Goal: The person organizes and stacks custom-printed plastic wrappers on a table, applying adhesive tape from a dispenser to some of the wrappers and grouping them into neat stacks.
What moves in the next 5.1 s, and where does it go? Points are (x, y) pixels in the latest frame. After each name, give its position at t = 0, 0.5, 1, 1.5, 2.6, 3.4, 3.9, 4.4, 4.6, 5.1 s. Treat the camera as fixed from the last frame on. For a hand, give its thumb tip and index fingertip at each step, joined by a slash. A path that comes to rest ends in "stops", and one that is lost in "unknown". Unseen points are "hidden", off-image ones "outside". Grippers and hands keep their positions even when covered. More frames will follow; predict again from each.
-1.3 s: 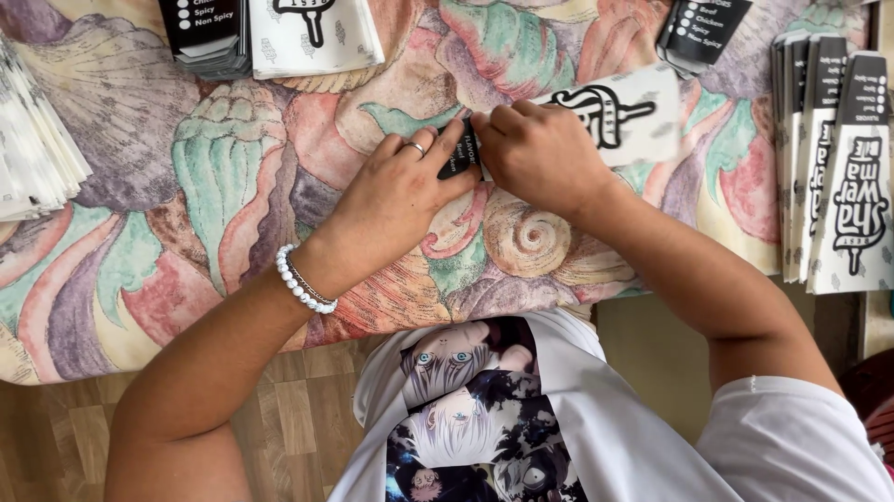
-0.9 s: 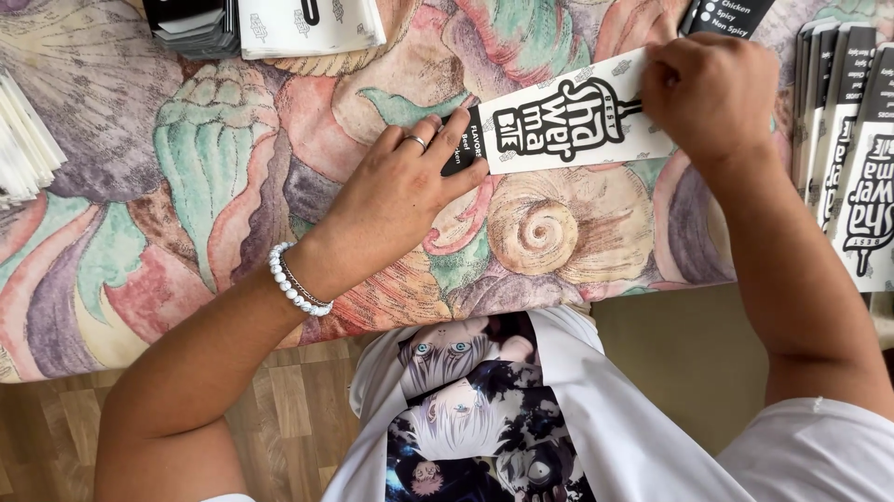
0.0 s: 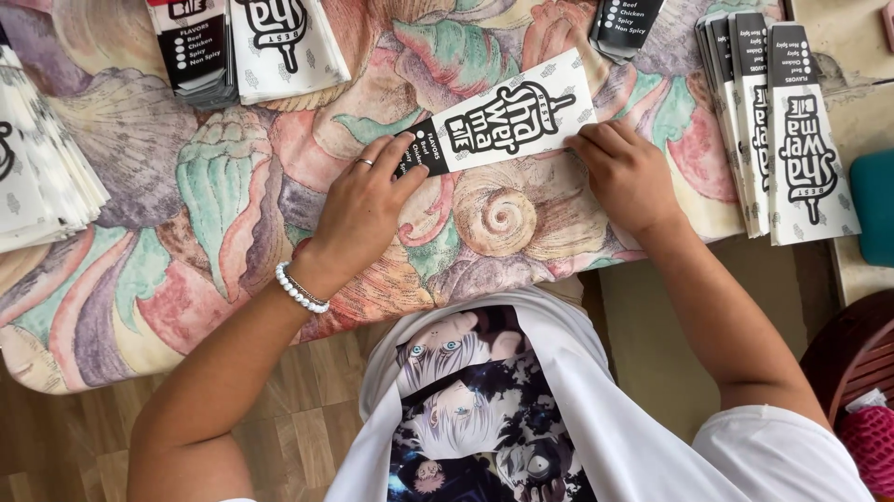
black and white shawarma wrapper: (496, 121) (504, 118) (505, 109) (506, 117) (527, 142) (555, 177) (800, 101) (791, 110) stops
left hand: (392, 180)/(423, 172) (412, 184)/(441, 171) (423, 177)/(444, 170) (418, 183)/(466, 159) (446, 152)/(439, 148) (499, 158)/(512, 146) outside outside outside outside
right hand: (583, 141)/(574, 143) (583, 146)/(573, 146) (481, 136)/(460, 122) (601, 61)/(579, 64) (525, 160)/(529, 131) (561, 154)/(572, 151) (829, 87)/(821, 109) outside outside outside

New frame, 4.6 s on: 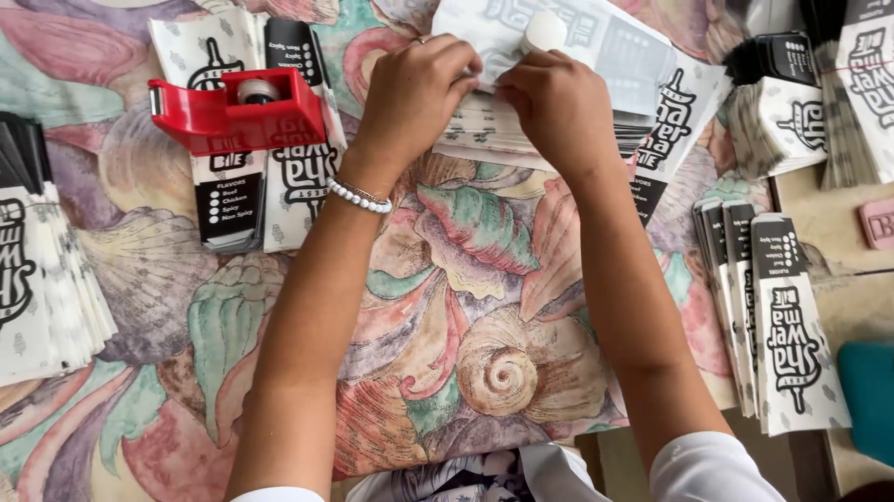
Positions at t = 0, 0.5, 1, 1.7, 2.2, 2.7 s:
unfolded translucent white printed wrapper: (556, 50) (532, 46) (551, 44) (563, 43) stops
left hand: (477, 81)/(471, 69) (472, 72)/(454, 64) (463, 70)/(443, 35) (461, 65)/(445, 43) (464, 51)/(445, 42) (461, 45)/(446, 34)
right hand: (502, 85)/(500, 86) (550, 47)/(548, 42) (484, 81)/(495, 76) (484, 68)/(492, 75) stops

